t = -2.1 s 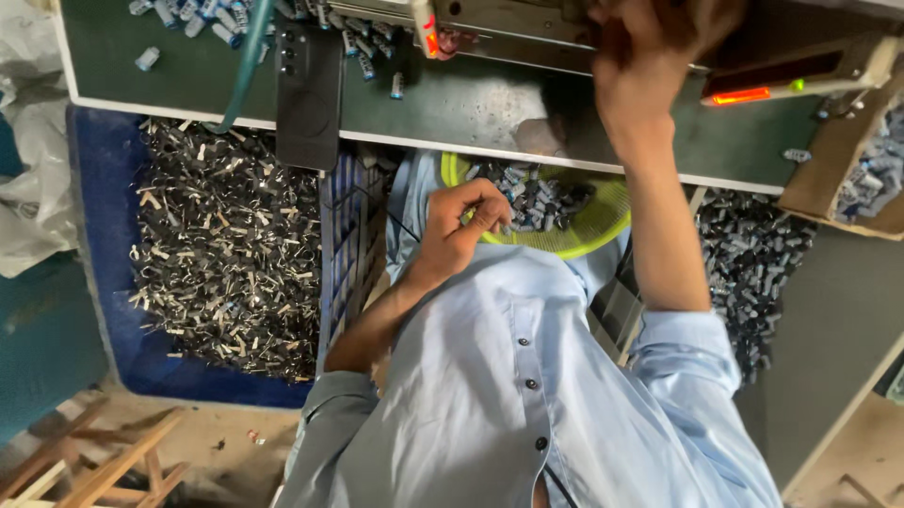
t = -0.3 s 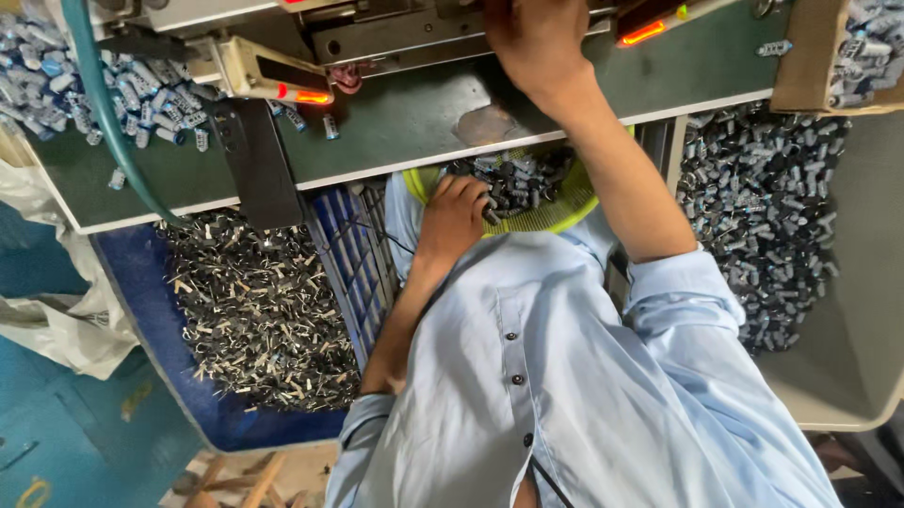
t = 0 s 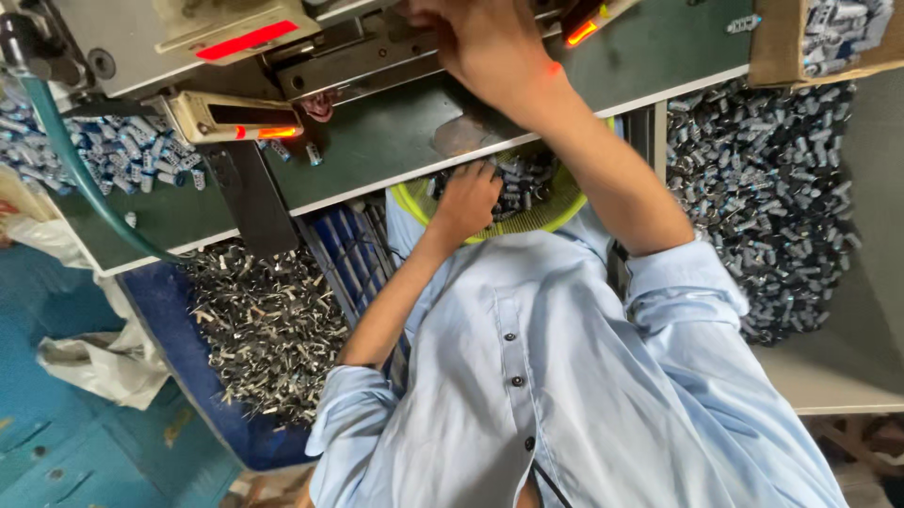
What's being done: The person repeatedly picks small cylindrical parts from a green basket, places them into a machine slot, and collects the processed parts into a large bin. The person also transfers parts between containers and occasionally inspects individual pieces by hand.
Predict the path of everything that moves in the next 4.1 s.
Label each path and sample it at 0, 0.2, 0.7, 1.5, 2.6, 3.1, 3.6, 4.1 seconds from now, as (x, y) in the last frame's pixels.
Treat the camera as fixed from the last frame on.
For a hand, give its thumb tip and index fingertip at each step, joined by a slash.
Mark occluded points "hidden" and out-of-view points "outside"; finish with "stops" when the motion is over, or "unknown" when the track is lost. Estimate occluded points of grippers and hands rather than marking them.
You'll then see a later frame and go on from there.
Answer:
small grey-blue cylindrical part: hidden hidden (464, 214) (424, 166) hidden hidden hidden hidden
small grey-blue cylindrical part: hidden hidden hidden hidden (386, 234) (416, 210) hidden hidden
left hand: (490, 196)/(496, 183) (477, 217)/(481, 207) (453, 228)/(442, 212) (367, 229)/(365, 223) (353, 248)/(359, 239) (364, 252)/(355, 244) (406, 244)/(405, 235) (414, 205)/(420, 179)

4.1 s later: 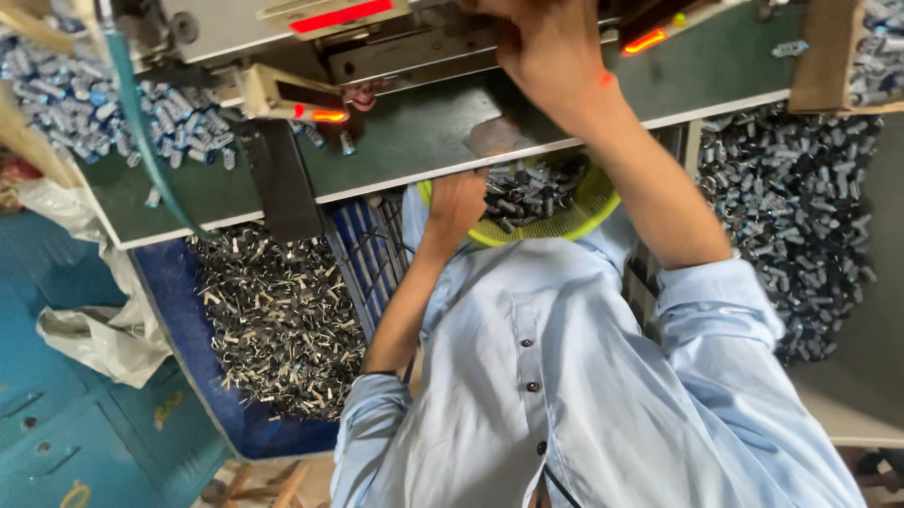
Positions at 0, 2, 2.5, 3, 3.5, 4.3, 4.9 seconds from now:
small grey-blue cylindrical part: hidden hidden hidden (502, 188) (504, 120) hidden hidden
left hand: (475, 185)/(484, 159) (511, 187)/(513, 177) (492, 201)/(499, 189) (480, 199)/(479, 188) (459, 201)/(464, 193) (428, 198)/(436, 207) (476, 209)/(468, 203)

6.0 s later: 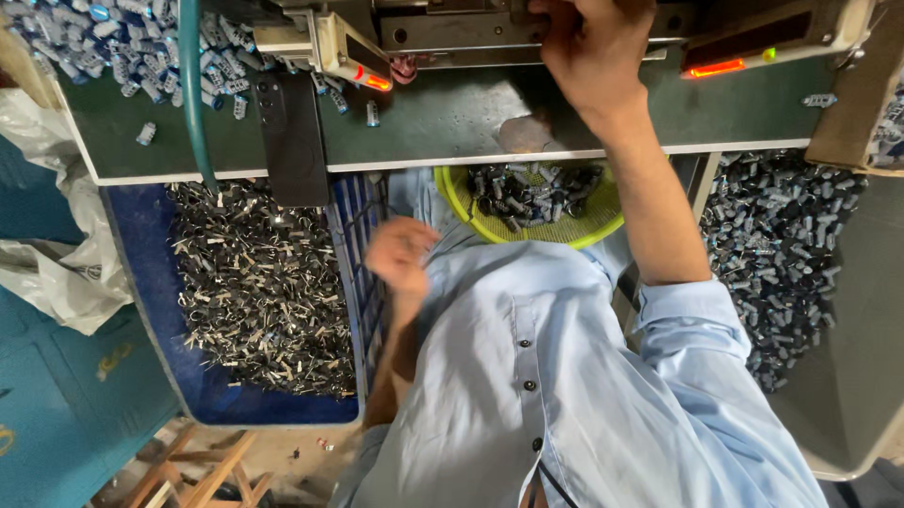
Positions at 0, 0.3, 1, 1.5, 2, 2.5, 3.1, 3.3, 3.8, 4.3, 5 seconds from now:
small grey-blue cylindrical part: hidden hidden (507, 207) (516, 197) (530, 179) hidden hidden hidden hidden hidden hidden
small grey-blue cylindrical part: hidden hidden hidden hidden hidden hidden hidden (483, 203) (516, 186) hidden hidden
left hand: (413, 229)/(413, 247) (515, 210)/(505, 198) (513, 209)/(516, 193) (517, 213)/(502, 189) (497, 218)/(505, 202) (467, 211)/(473, 212) (448, 198)/(441, 185) (475, 209)/(466, 194) (406, 274)/(386, 242) (481, 226)/(482, 216) (524, 180)/(539, 150)
right hand: (573, 6)/outside (575, 30)/(555, 17) (509, 215)/(516, 194) (536, 196)/(531, 183) (530, 184)/(545, 175) (561, 22)/(571, 2) (480, 207)/(484, 167) (495, 204)/(497, 191) (514, 186)/(532, 175) (553, 22)/(534, 12) (581, 189)/(572, 176)

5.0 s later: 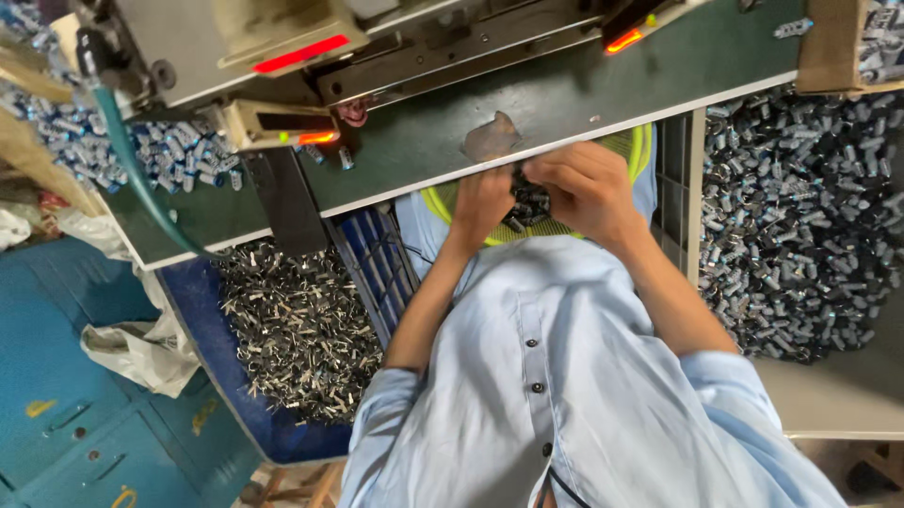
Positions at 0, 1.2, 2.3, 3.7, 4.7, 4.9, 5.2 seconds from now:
left hand: (508, 182)/(515, 150) (484, 222)/(492, 205) (431, 235)/(452, 250) (345, 294)/(344, 277) (515, 170)/(517, 162) (501, 212)/(502, 197) (502, 212)/(505, 201)
right hand: (550, 181)/(533, 172) (516, 208)/(532, 197) (473, 33)/(444, 13) (496, 187)/(512, 163) (501, 113)/(490, 100) (516, 223)/(522, 189) (534, 192)/(542, 181)

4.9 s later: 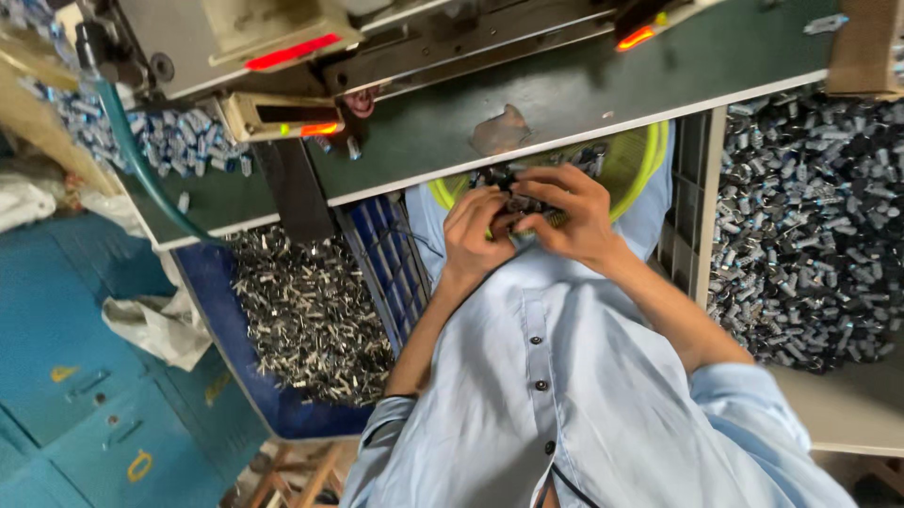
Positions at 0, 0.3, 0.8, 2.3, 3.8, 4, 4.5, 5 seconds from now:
left hand: (502, 211)/(503, 197) (502, 212)/(504, 202) (475, 225)/(474, 222) (479, 179)/(474, 174) (560, 146)/(566, 132) (584, 162)/(587, 146) (571, 178)/(565, 177) (546, 205)/(534, 195)
right hand: (516, 224)/(523, 190) (536, 192)/(546, 181) (534, 183)/(550, 177) (501, 174)/(509, 157) (549, 160)/(547, 148) (593, 188)/(594, 168) (601, 196)/(601, 166) (552, 198)/(540, 190)

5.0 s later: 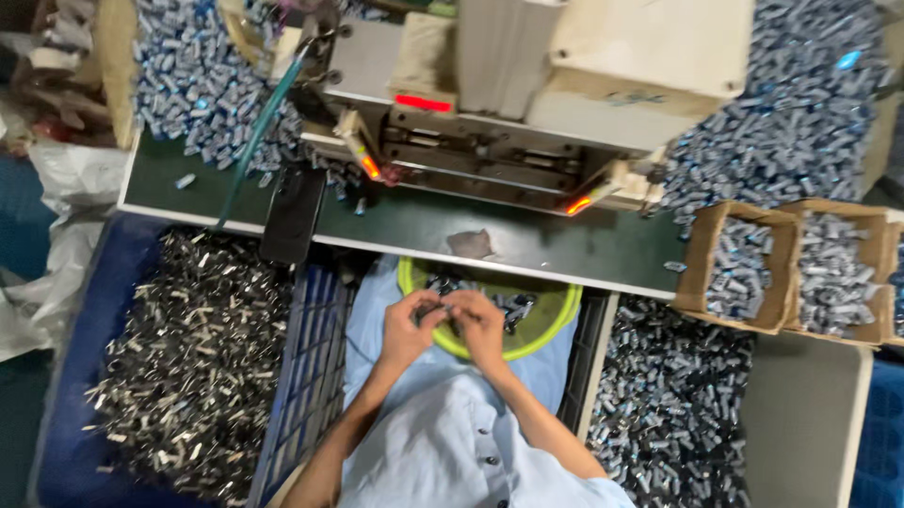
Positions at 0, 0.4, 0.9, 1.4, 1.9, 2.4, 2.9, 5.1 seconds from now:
small grey-blue cylindrical part: (445, 309) (450, 283) hidden hidden hidden hidden hidden hidden
small grey-blue cylindrical part: hidden hidden hidden hidden (441, 270) (477, 205) hidden hidden
left hand: (446, 310)/(440, 298) (415, 301)/(424, 296) (390, 275)/(397, 286) (398, 263)/(393, 250) (421, 269)/(418, 261) (395, 312)/(402, 303) (435, 279)/(438, 269) (361, 273)/(369, 287)
right hand: (452, 305)/(445, 293) (446, 289)/(466, 283) (479, 144)/(473, 135) (428, 244)/(438, 224) (446, 281)/(463, 272) (475, 202)/(500, 208) (466, 149)/(459, 142) (471, 147)/(462, 147)

